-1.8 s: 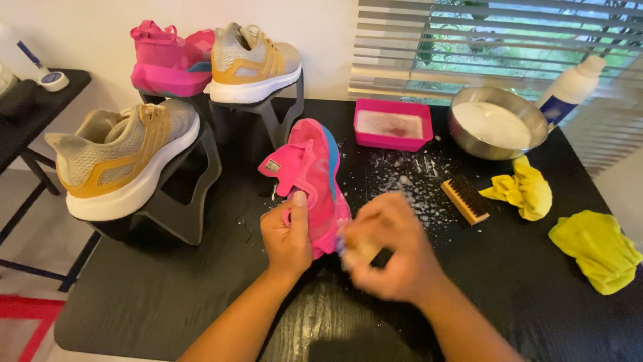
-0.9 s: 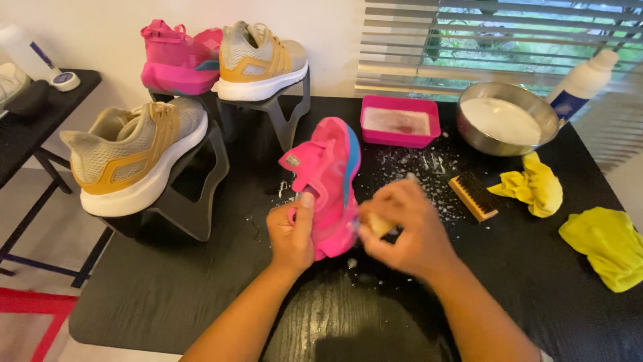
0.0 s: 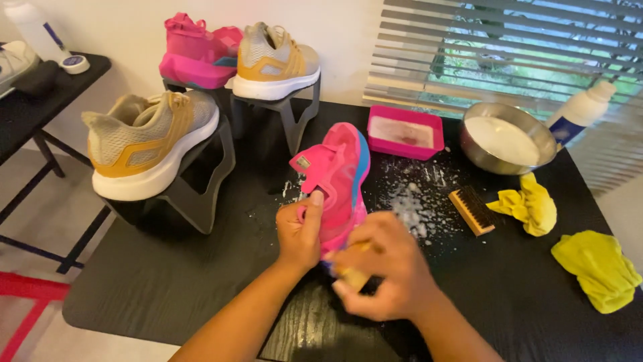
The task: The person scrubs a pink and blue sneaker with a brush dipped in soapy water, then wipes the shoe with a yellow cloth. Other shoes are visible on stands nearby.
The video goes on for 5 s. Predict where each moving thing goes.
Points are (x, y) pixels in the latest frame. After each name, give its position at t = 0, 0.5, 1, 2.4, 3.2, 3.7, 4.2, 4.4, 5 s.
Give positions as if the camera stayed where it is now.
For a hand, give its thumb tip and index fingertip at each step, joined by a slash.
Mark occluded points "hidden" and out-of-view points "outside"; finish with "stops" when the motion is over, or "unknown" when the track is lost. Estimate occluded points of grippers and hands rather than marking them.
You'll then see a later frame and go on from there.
wooden brush with blue bristles: (351, 271) (371, 238) (367, 266) (370, 269) (372, 239) (365, 257) (373, 235) (367, 261) (396, 238)
left hand: (317, 196)/(299, 227) (307, 202)/(312, 238) (303, 200)/(308, 236) (315, 205)/(315, 242) (308, 200)/(310, 237) (310, 197)/(296, 230) (317, 203)/(311, 238) (313, 201)/(308, 237) (307, 200)/(305, 234)
right hand: (336, 279)/(330, 261) (354, 242)/(357, 226) (346, 276)/(348, 256) (347, 283)/(348, 257) (356, 244)/(360, 230) (347, 261)/(348, 244) (356, 239)/(359, 224) (347, 270)/(350, 251) (380, 242)/(378, 229)

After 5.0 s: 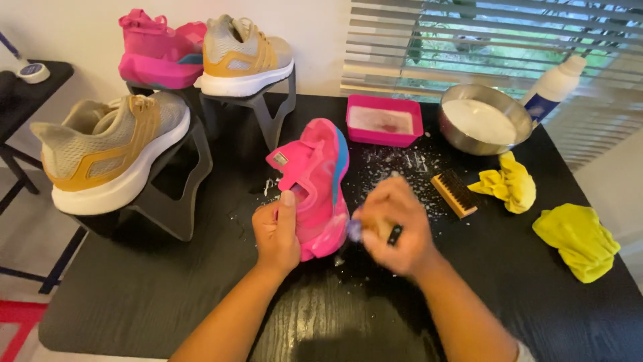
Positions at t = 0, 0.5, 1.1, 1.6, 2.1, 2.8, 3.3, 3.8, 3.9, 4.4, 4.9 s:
pink and blue sneaker: (320, 187) (325, 191) (320, 186) (306, 183) (311, 184) (311, 183) (309, 182) (304, 182) (308, 184) (315, 185) (317, 188)
wooden brush with blue bristles: (376, 229) (368, 216) (343, 265) (365, 220) (335, 263) (342, 252) (355, 239) (347, 235) (368, 222) (343, 260) (370, 210)
left hand: (285, 197)/(286, 233) (293, 201)/(291, 236) (289, 197)/(277, 232) (268, 189)/(265, 225) (275, 193)/(284, 229) (280, 195)/(289, 230) (291, 197)/(281, 228) (286, 199)/(292, 233) (279, 200)/(291, 232) (282, 201)/(294, 235) (283, 203)/(299, 235)
right hand: (360, 234)/(358, 222) (352, 218)/(348, 210) (324, 276)/(326, 257) (348, 218)/(351, 204) (314, 273)/(319, 257) (322, 261)/(327, 244) (334, 236)/(336, 224) (328, 238)/(333, 225) (348, 222)/(352, 210) (322, 272)/(324, 250) (352, 217)/(355, 202)

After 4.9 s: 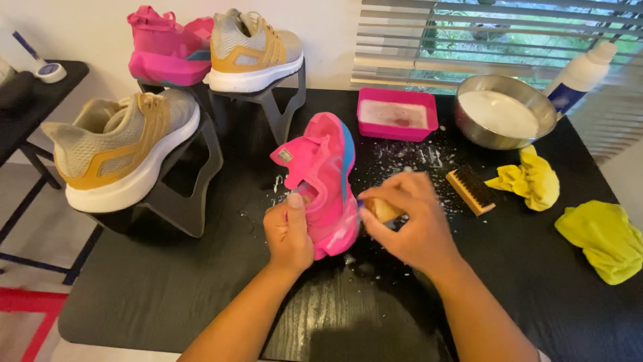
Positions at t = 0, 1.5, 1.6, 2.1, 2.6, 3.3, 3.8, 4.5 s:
wooden brush with blue bristles: (381, 208) (364, 253) (352, 260) (386, 227) (371, 235) (381, 210) (355, 259) (356, 254)
left hand: (291, 200)/(308, 232) (288, 195)/(302, 231) (285, 193)/(299, 230) (272, 189)/(294, 224) (277, 188)/(299, 223) (299, 196)/(312, 230) (288, 192)/(285, 226) (300, 198)/(310, 231)
right hand: (362, 215)/(365, 200) (346, 270)/(351, 262) (328, 271)/(334, 256) (371, 231)/(369, 219) (355, 241)/(365, 237) (362, 213)/(366, 204) (338, 260)/(340, 248) (338, 261)/(340, 243)

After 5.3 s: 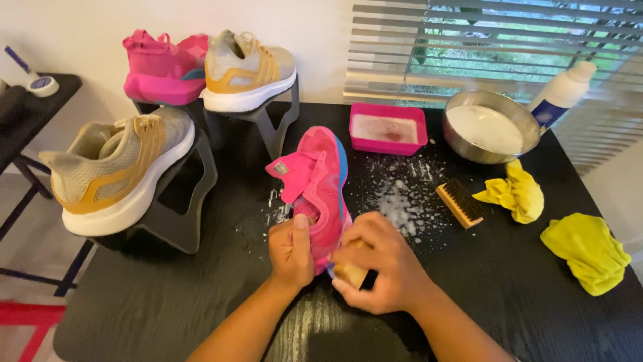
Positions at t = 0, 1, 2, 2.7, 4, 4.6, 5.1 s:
pink and blue sneaker: (320, 195) (316, 196) (313, 196) (315, 197) (329, 207) (329, 206) (313, 175)
wooden brush with blue bristles: (350, 269) (363, 242) (367, 231) (366, 234) (372, 236) (360, 263) (364, 265)
left hand: (301, 219)/(294, 251) (293, 216)/(305, 246) (286, 216)/(299, 246) (289, 219)/(302, 249) (290, 219)/(285, 252) (294, 246)/(299, 261) (331, 321)/(311, 290)
right hand: (332, 277)/(334, 260) (343, 245)/(349, 233) (352, 232)/(355, 222) (350, 237)/(353, 227) (353, 237)/(350, 227) (346, 269)/(340, 253) (357, 281)/(348, 263)

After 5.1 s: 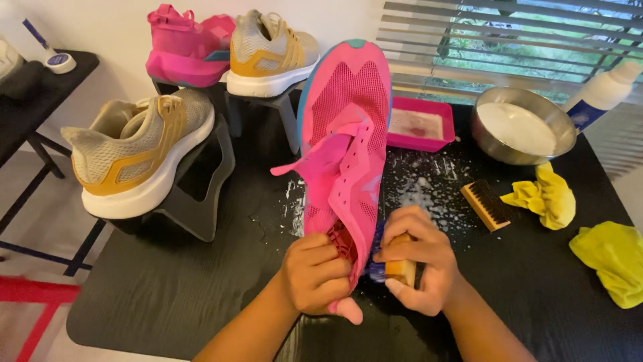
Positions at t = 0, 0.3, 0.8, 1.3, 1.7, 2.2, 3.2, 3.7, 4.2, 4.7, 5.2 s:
pink and blue sneaker: (344, 166) (345, 171) (352, 163) (374, 165) (334, 189) (346, 194) (336, 192) (341, 195) (347, 196) (336, 195) (342, 197)
wooden brush with blue bristles: (394, 263) (391, 258) (421, 254) (412, 266) (377, 285) (385, 251) (370, 263) (398, 241) (374, 270) (385, 258) (369, 265)
left hand: (360, 321)/(336, 286) (349, 295)/(333, 278) (349, 355)/(330, 304) (329, 344)/(320, 290) (285, 231)/(318, 252) (313, 228)/(307, 253) (313, 212)/(303, 243) (282, 201)/(303, 239) (304, 209)/(299, 244) (306, 213)/(297, 242) (310, 218)/(307, 251)
right hand: (387, 280)/(376, 261) (379, 263)/(375, 245) (427, 272)/(404, 252) (414, 281)/(391, 262) (360, 313)/(359, 288) (370, 252)/(373, 241) (356, 260)/(355, 244) (386, 236)/(385, 230) (355, 265)/(357, 253) (367, 253)/(369, 241) (350, 262)/(353, 251)

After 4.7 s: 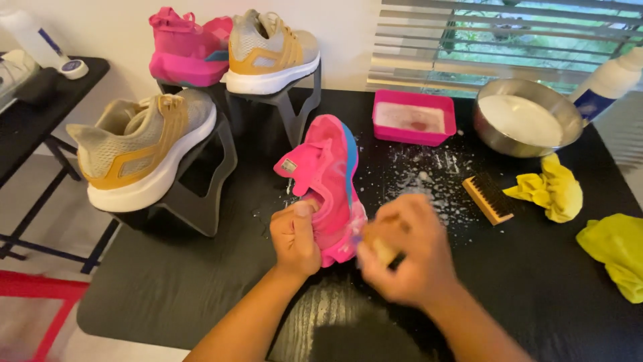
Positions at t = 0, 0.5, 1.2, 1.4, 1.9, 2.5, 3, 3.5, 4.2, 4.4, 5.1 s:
wooden brush with blue bristles: (379, 250) (363, 258) (385, 231) (365, 269) (391, 224) (375, 243) (357, 269) (395, 236) (391, 245) (383, 239) (393, 226)
left hand: (302, 206)/(294, 235) (305, 211)/(303, 244) (266, 200)/(297, 235) (271, 200)/(301, 236) (263, 194)/(283, 232) (302, 209)/(300, 240) (313, 214)/(307, 241) (301, 204)/(313, 224) (304, 198)/(297, 236) (287, 191)/(284, 228) (288, 191)/(289, 228)
right hand: (361, 245)/(363, 234) (345, 254)/(347, 243) (367, 228)/(370, 220) (343, 274)/(345, 261) (371, 219)/(374, 213) (353, 237)/(360, 231) (333, 271)/(340, 263) (375, 232)/(377, 226) (371, 249)/(377, 227) (367, 240)/(368, 226) (375, 223)/(378, 213)

